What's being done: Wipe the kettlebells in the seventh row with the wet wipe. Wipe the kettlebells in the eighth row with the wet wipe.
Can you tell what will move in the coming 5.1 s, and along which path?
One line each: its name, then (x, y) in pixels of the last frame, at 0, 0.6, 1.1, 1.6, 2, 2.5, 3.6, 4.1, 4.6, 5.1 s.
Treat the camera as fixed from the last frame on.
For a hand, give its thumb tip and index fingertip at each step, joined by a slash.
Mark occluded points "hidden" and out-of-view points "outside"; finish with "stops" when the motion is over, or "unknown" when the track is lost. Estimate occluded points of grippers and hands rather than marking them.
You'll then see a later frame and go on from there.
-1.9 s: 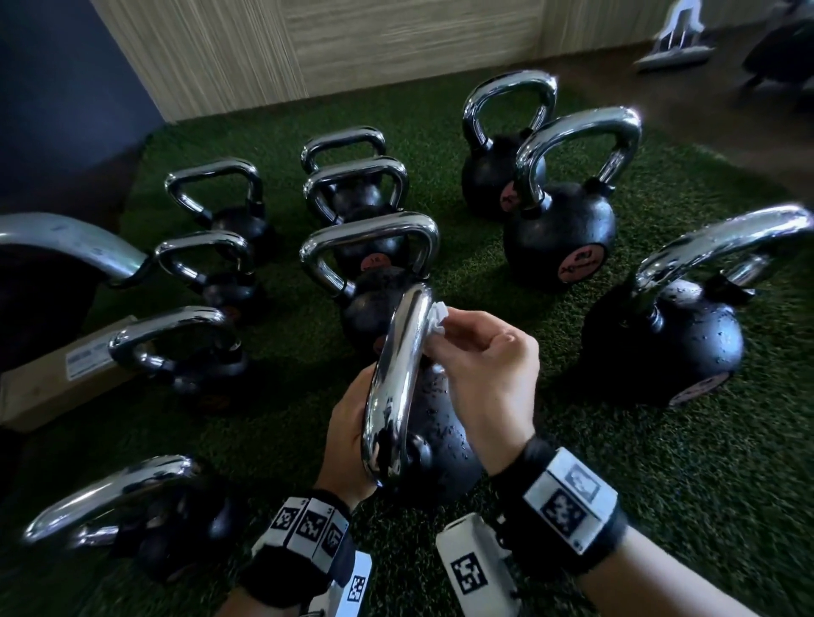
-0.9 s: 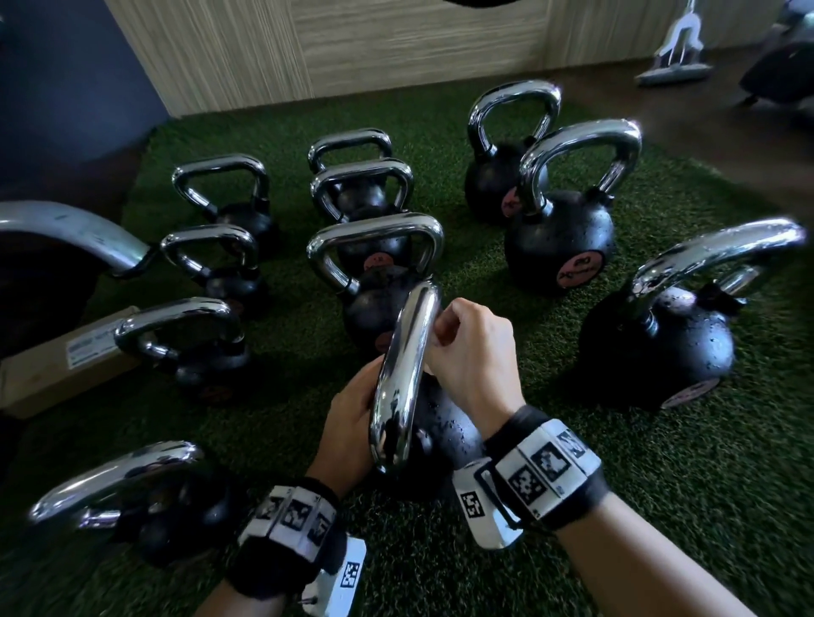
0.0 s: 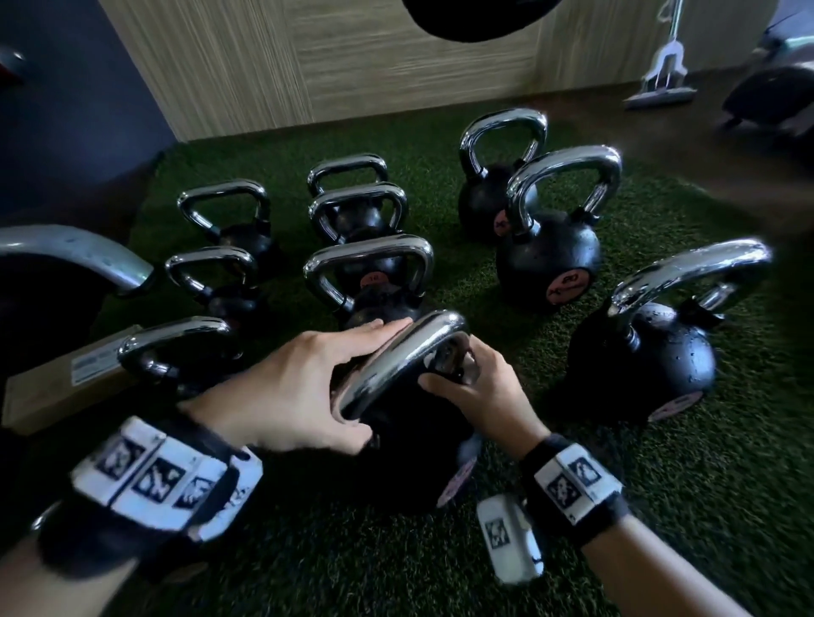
white wet wipe: (468, 366) (496, 398) outside outside (760, 218) (730, 234) (756, 322) (721, 359) (687, 241) (658, 270)
black kettlebell with chrome handle: (413, 417) (421, 427) (398, 427) stops
black kettlebell with chrome handle: (655, 341) (655, 341) (655, 341) (661, 341) (654, 343) (673, 332) (659, 337) (696, 305) (672, 341) (655, 346)
left hand: (371, 440)/(411, 314) (409, 406)/(446, 308) (646, 373)/(608, 312) (688, 346)/(602, 330) (674, 350)/(600, 332) (670, 350)/(595, 332) (644, 363)/(591, 352) (705, 346)/(713, 359) (683, 249)/(674, 232) (661, 292)/(647, 269)
right hand: (419, 380)/(436, 355) (463, 409)/(467, 383) outside outside/(809, 189) (779, 229)/(754, 198) (791, 263)/(722, 237) (759, 335)/(748, 313) (730, 364)/(761, 341) (700, 316)/(711, 298) (684, 318)/(699, 301)

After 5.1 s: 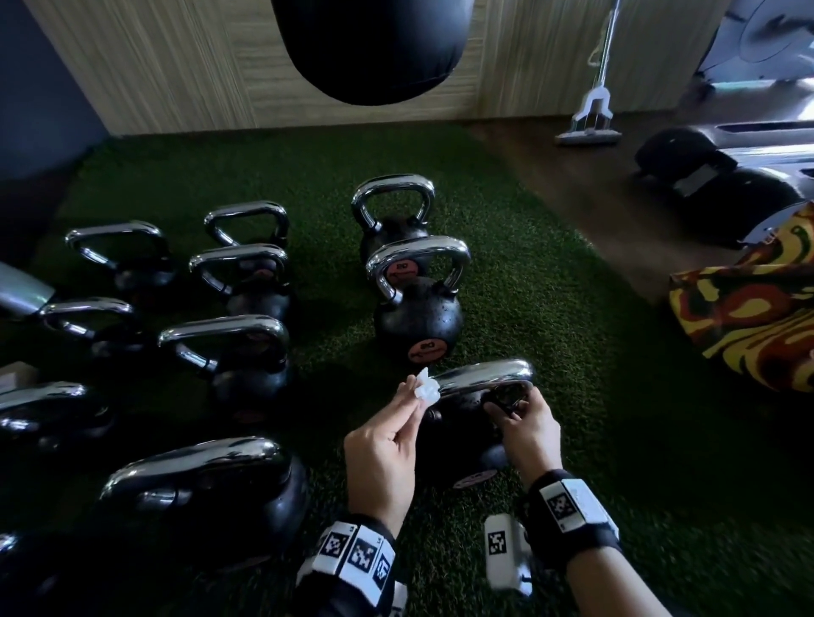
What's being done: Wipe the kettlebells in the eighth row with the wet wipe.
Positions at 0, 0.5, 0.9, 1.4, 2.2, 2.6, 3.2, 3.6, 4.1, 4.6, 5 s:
white wet wipe: (426, 388) (405, 428) (396, 416) (440, 374) (447, 351) (455, 392) (464, 465) (453, 454) (445, 372) (526, 370) (534, 382)
black kettlebell with chrome handle: (468, 424) (464, 424) (464, 427) (458, 424) (454, 424) (460, 420) (451, 416) (455, 416) (465, 440) (465, 424) (465, 415)
left hand: (423, 409)/(418, 386) (407, 435)/(407, 422) (419, 418)/(415, 414) (440, 367)/(428, 390) (445, 363)/(446, 354) (459, 407)/(472, 415) (470, 475)/(482, 481) (452, 456)/(463, 453) (434, 374)/(442, 370) (490, 491)/(436, 382) (483, 467)/(445, 386)
right hand: (489, 404)/(508, 387) (487, 413)/(493, 397) (484, 420)/(498, 402) (497, 462)/(481, 457) (472, 431)/(487, 393) (471, 430)/(487, 394) (469, 430)/(486, 393) (475, 424)/(486, 398) (441, 404)/(448, 355) (520, 384)/(530, 363) (529, 393)/(539, 377)

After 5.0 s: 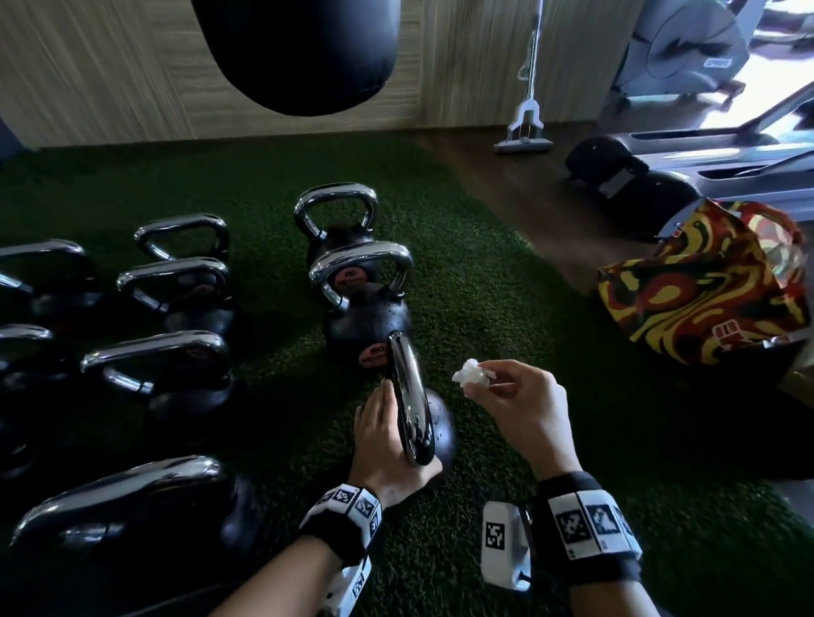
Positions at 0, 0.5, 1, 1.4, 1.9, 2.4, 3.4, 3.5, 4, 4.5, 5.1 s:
white wet wipe: (472, 374) (434, 366) (425, 345) (422, 352) (412, 360) (397, 434) (402, 427) (404, 420) (418, 370) (421, 354) hidden
black kettlebell with chrome handle: (413, 413) (403, 416) (401, 412) (397, 413) (397, 411) (401, 409) (396, 415) stops
left hand: (432, 461)/(394, 387) (389, 424)/(402, 392) (409, 407)/(397, 381) (405, 407)/(397, 373) (408, 407)/(407, 371) (407, 419)/(394, 394) (395, 430)/(388, 396) (400, 432)/(392, 401) (407, 401)/(417, 390) (411, 414)/(400, 379) (403, 405)/(415, 384)
right hand: (468, 385)/(476, 369) (435, 366)/(439, 369) (427, 352)/(431, 342) (420, 359)/(422, 346) (412, 379)/(411, 363) (388, 445)/(393, 428) (397, 433)/(389, 436) (399, 420)/(385, 409) (413, 375)/(402, 364) (412, 360)/(420, 352) (413, 366)/(417, 370)

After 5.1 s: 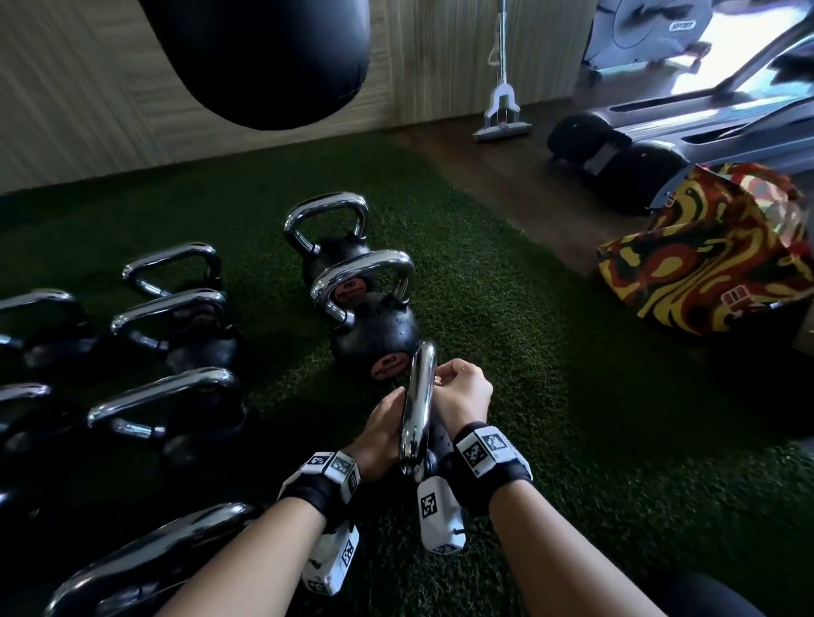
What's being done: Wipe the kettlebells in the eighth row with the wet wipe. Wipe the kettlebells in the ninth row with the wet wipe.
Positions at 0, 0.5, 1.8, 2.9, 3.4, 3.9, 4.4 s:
white wet wipe: hidden hidden hidden (373, 236) (364, 240) (357, 247) (395, 250)
black kettlebell with chrome handle: (420, 426) (419, 419) (428, 436) (420, 391) stops
left hand: (429, 418)/(436, 393) (412, 367)/(432, 314) (395, 437)/(375, 399) (359, 321)/(339, 314) (356, 327)/(329, 320) (354, 327)/(340, 333) (363, 328)/(335, 336)
right hand: (431, 375)/(436, 379) (386, 452)/(415, 457) (469, 383)/(458, 364) (376, 241)/(368, 233) (361, 247)/(357, 242) (365, 256)/(359, 258) (400, 247)/(396, 248)

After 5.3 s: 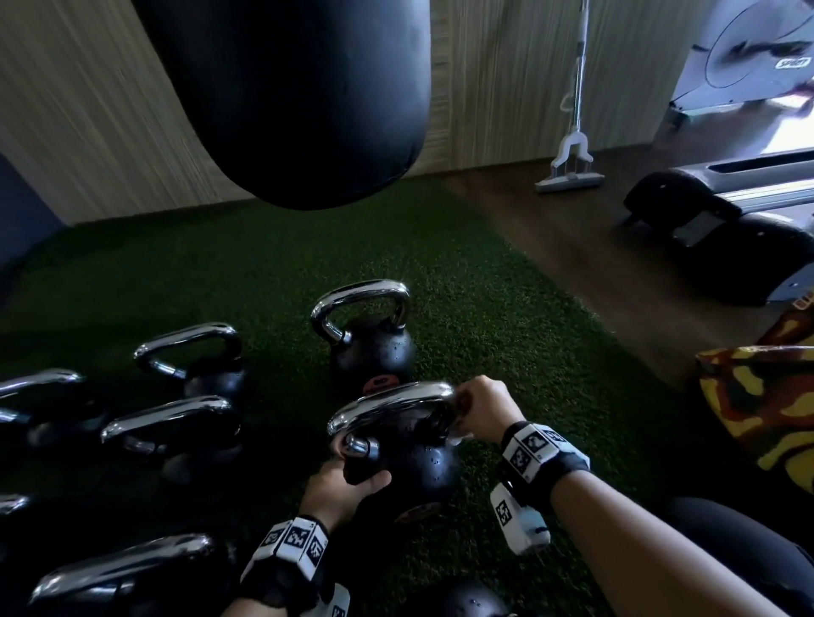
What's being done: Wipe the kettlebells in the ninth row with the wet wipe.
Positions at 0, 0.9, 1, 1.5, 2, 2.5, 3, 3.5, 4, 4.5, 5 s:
white wet wipe: (454, 430) (396, 395) (391, 393) (369, 393) (320, 431) (339, 447) (341, 424) (361, 390) (361, 375) (360, 378) (371, 464)
black kettlebell with chrome handle: (404, 454) (406, 461) (406, 461) (412, 450) (404, 455) (403, 455) (401, 452) (390, 442) stops
left hand: (387, 474)/(355, 468) (382, 383)/(397, 374) (372, 381)/(383, 369) (374, 414)/(369, 392) (319, 446)/(317, 430) (348, 462)/(346, 453) (349, 423)/(343, 426) (365, 406)/(364, 421) (363, 373)/(367, 365) (362, 381)/(364, 374) (375, 463)/(379, 449)
right hand: (452, 436)/(454, 416) (389, 401)/(400, 331) (398, 407)/(407, 319) (431, 455)/(439, 431) (420, 448)/(433, 423) (417, 449)/(433, 424) (457, 460)/(467, 443) (407, 440)/(402, 430) (381, 456)/(395, 402) (383, 461)/(391, 407) (381, 460)/(388, 405)

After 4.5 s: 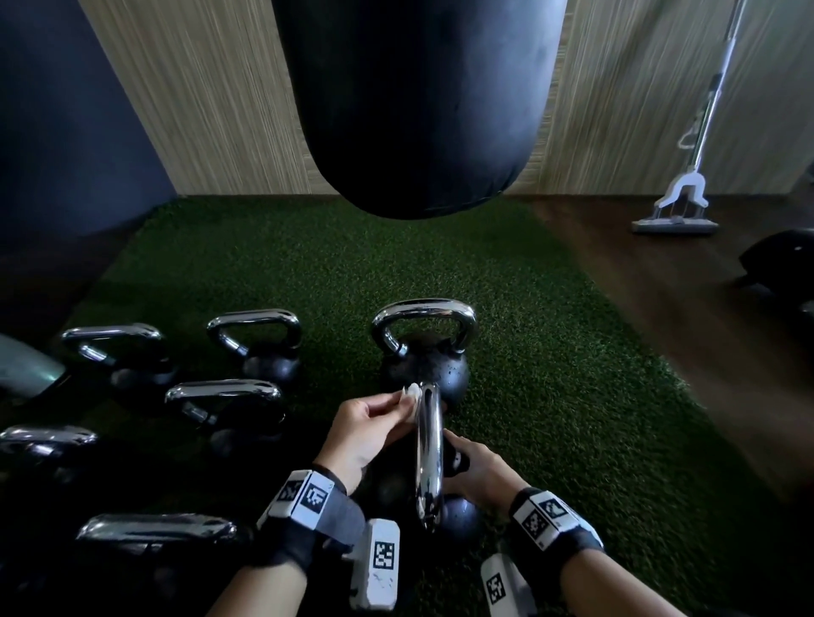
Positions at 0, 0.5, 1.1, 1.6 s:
white wet wipe: (412, 401) (408, 498) (411, 523) (372, 419)
left hand: (413, 405)/(417, 397) (412, 500)/(418, 483) (422, 536)/(420, 534) (363, 429)/(360, 415)
right hand: (418, 494)/(435, 434) (416, 493)/(432, 431) (423, 487)/(430, 438) (437, 404)/(433, 384)

